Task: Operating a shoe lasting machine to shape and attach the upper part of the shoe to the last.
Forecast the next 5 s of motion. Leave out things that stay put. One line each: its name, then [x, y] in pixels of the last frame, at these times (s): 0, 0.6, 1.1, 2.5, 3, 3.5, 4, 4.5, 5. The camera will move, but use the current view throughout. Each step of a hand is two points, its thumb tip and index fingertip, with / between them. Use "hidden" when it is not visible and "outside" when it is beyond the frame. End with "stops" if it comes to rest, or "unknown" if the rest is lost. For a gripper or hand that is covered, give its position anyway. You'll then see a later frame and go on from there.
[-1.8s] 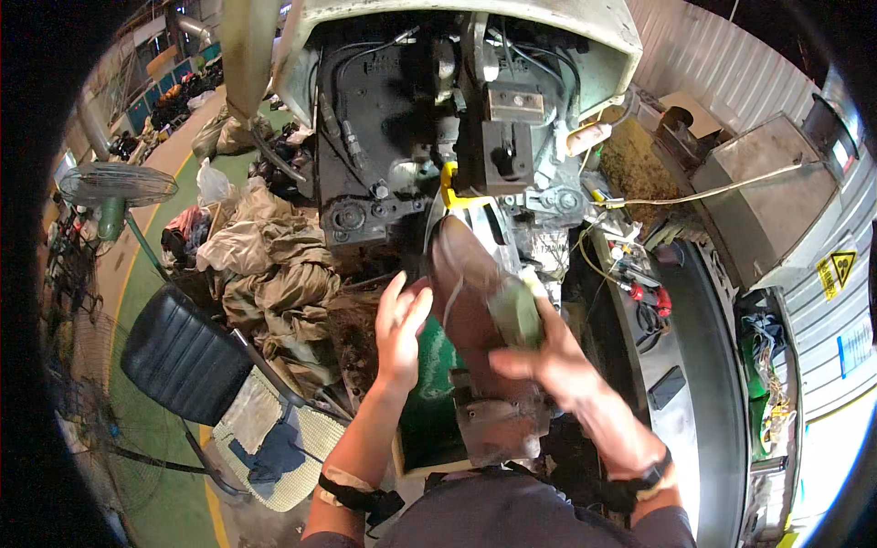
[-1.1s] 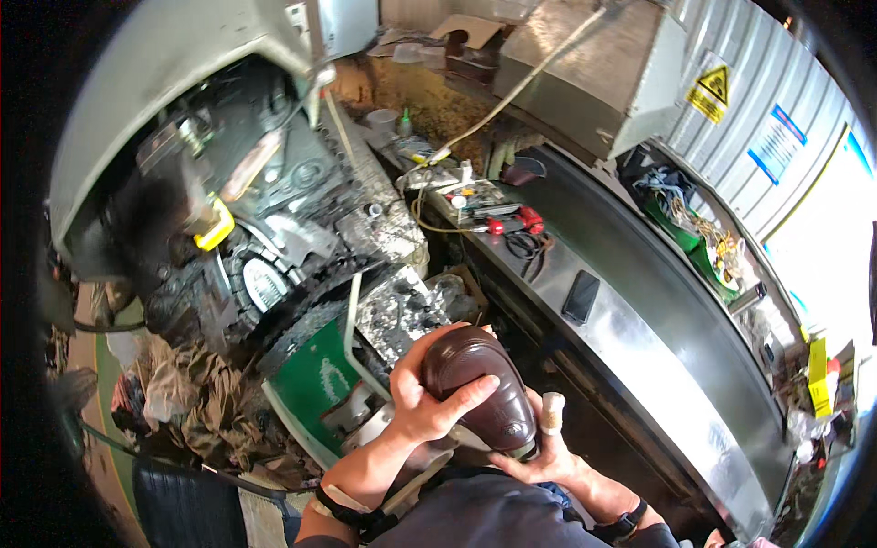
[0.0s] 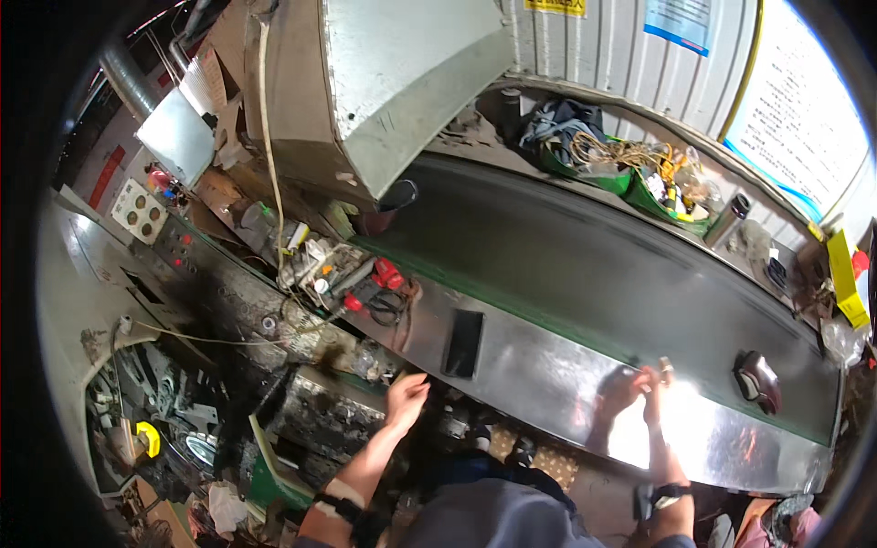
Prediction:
brown leather shoe upper: [386, 207] [408, 218] [519, 299] [543, 385] [546, 398] [541, 407] [353, 457] [224, 489] [219, 464]
green shoe last: hidden hidden hidden [554, 424] [553, 442] [548, 458] [392, 512] [260, 517] [252, 496]
left hand: [429, 389]/[424, 375] [402, 235]/[401, 231] [382, 220]/[372, 219] [548, 328]/[548, 338] [541, 351]/[531, 354] [540, 357]/[527, 350] [295, 406]/[297, 409] [218, 513]/[223, 498] [225, 490]/[231, 481]
right hand: [647, 376]/[658, 360] [545, 336]/[564, 320] [544, 318]/[556, 322] [544, 460]/[547, 438] [538, 462]/[577, 428] [561, 446]/[592, 409] [367, 447]/[367, 414] [234, 470]/[236, 461] [232, 452]/[231, 442]

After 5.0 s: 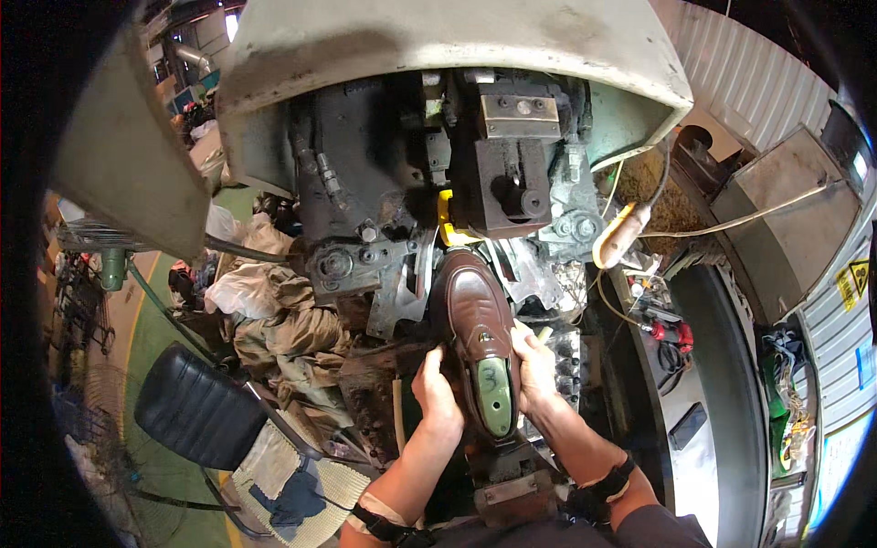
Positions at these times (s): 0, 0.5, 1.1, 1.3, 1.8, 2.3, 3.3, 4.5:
green shoe last: [493, 393] [496, 400] [495, 404] [495, 398] [498, 392] [494, 374] [479, 365] [487, 381]
left hand: [435, 346]/[447, 343] [433, 354]/[441, 352] [438, 352]/[453, 343] [438, 351]/[462, 340] [438, 336]/[471, 327] [461, 378]/[433, 354] [511, 376]/[449, 336] [508, 384]/[446, 351]
right hand: [512, 331]/[507, 318] [507, 333]/[505, 320] [512, 325]/[499, 320] [517, 329]/[482, 333] [521, 330]/[494, 328] [546, 399]/[549, 373] [533, 389]/[537, 376] [543, 384]/[542, 370]

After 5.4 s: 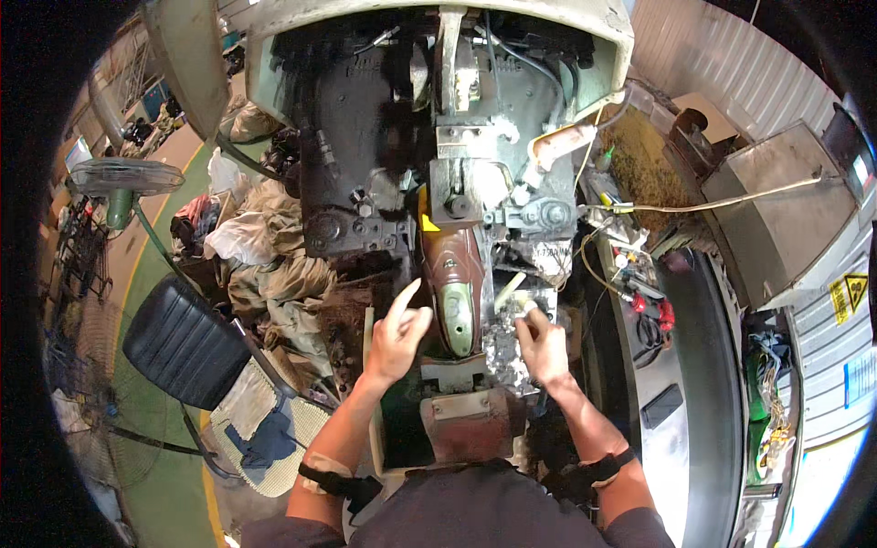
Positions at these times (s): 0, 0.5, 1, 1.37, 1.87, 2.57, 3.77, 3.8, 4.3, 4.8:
brown leather shoe upper: [452, 260] [453, 254] [526, 413] [619, 438] [692, 533] outside stops
green shoe last: [458, 315] [457, 301] [541, 479] [620, 495] hidden hidden hidden hidden hidden hidden
brown leather shoe upper: hidden hidden [685, 269] [685, 269] [685, 269] hidden [705, 480] [704, 481] [704, 498] [655, 467]
green shoe last: hidden hidden hidden hidden hidden hidden [712, 371] [712, 382] [683, 468] [644, 488]
left hand: [429, 315]/[417, 285] [392, 343]/[391, 329] [549, 400]/[543, 353] [641, 395]/[632, 382] [609, 425]/[613, 405] [670, 273]/[682, 263] [692, 372]/[708, 376] [692, 386]/[708, 392] [693, 476]/[683, 482] [687, 441]/[680, 437]
right hand: [521, 324]/[522, 312] [438, 325]/[492, 256] [517, 476]/[559, 421] [595, 514]/[650, 476] outside/[697, 544] [683, 441]/[691, 437] [674, 525]/[665, 513] [672, 527]/[664, 514] [672, 535]/[669, 530] [635, 482]/[659, 497]

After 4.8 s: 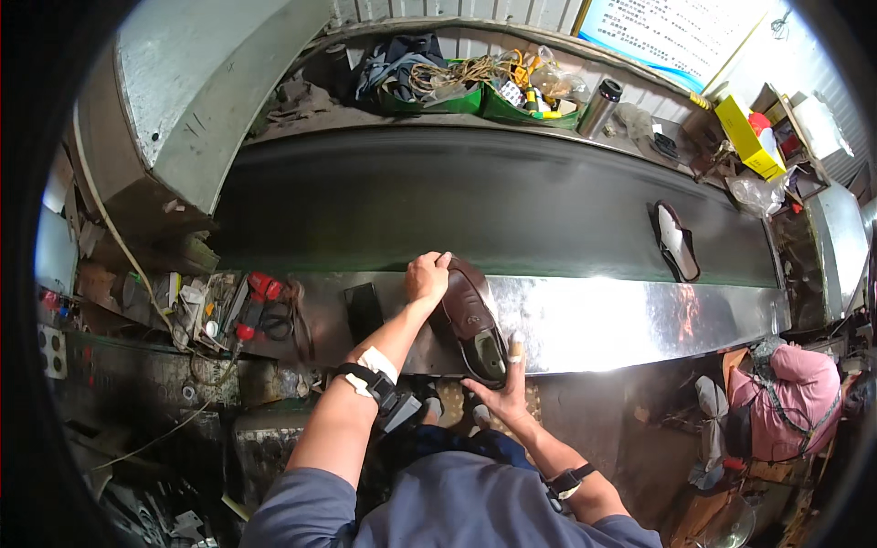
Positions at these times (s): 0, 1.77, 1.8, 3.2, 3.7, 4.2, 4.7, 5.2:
brown leather shoe upper: [470, 312] outside outside [238, 537] [234, 544] [233, 546] outside outside
green shoe last: [486, 352] outside outside outside outside outside outside outside
left hand: [448, 255]/[442, 259] outside outside outside outside outside outside outside
right hand: [469, 376]/[506, 344] outside/[233, 543] outside/[231, 541] [225, 527]/[225, 511] [233, 539]/[224, 516] [230, 535]/[223, 512] [225, 533]/[217, 509] [234, 541]/[241, 547]

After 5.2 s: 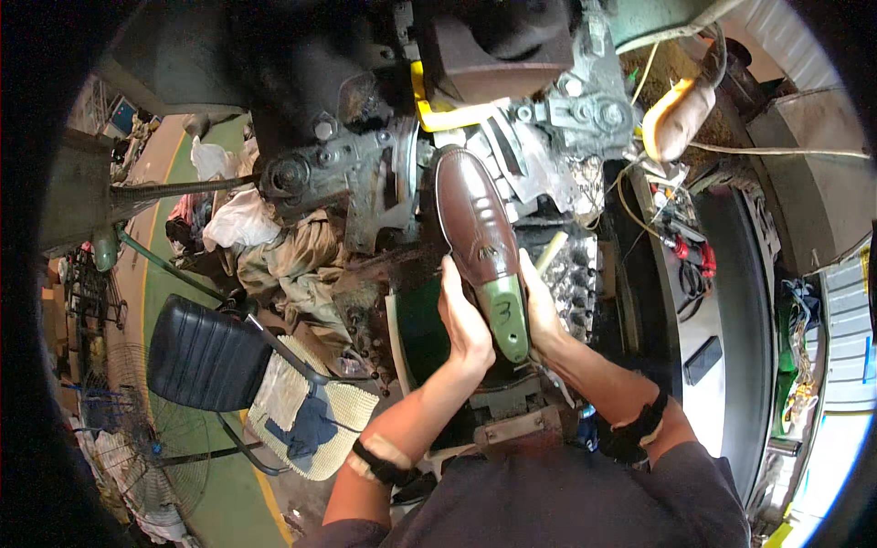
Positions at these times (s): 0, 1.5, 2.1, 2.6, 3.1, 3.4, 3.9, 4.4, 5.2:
brown leather shoe upper: [474, 222] [478, 224] [463, 231] [467, 226] [467, 228] [472, 236] [473, 226] [502, 233] [488, 313]
green shoe last: [504, 316] [499, 293] [480, 285] [483, 279] [484, 278] [495, 285] [494, 295] [523, 294] [545, 371]
left hand: [442, 261]/[471, 245] [457, 308]/[409, 272] [511, 291]/[440, 246] [519, 291]/[446, 244] [518, 285]/[444, 245] [513, 298]/[482, 242] [460, 331]/[443, 301] [418, 344]/[412, 330] [437, 307]/[426, 265]
right hand: [522, 252]/[487, 251] [552, 311]/[559, 284] [544, 308]/[550, 288] [547, 302]/[555, 287] [551, 300]/[554, 278] [554, 302]/[555, 280] [561, 293]/[566, 278] [500, 324]/[544, 250] [520, 442]/[557, 321]

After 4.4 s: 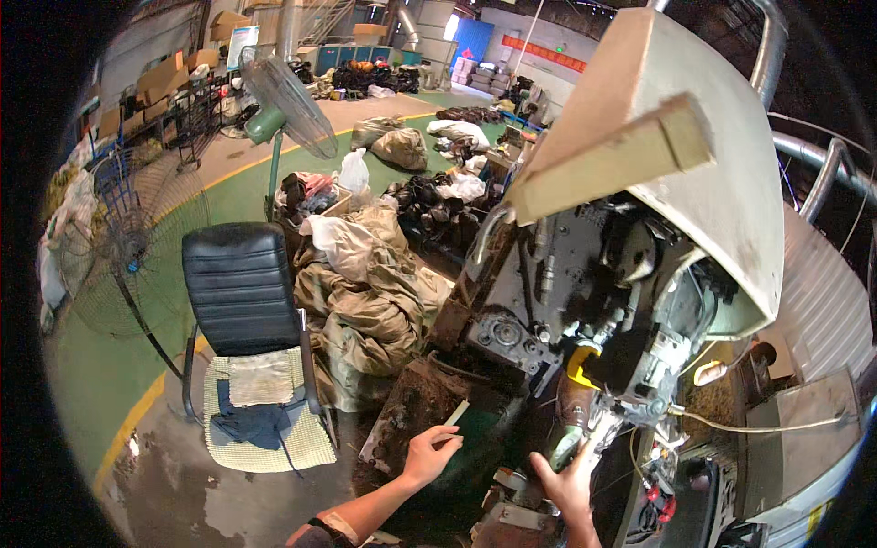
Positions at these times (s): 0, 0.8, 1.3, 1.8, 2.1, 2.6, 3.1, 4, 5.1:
brown leather shoe upper: [575, 404] [555, 438] [588, 543] outside hidden hidden hidden hidden hidden
green shoe last: [565, 447] [568, 489] outside outside hidden hidden hidden hidden hidden
brown leather shoe upper: [700, 470] [700, 470] [700, 470] [700, 470] [700, 470] [664, 525] outside outside outside
left hand: [458, 441]/[457, 430] [538, 415]/[536, 391] [628, 505]/[623, 494] outside outside [676, 507]/[695, 487] [690, 468]/[699, 457] outside outside
right hand: [536, 458]/[589, 429] [540, 519]/[584, 467] outside outside unknown

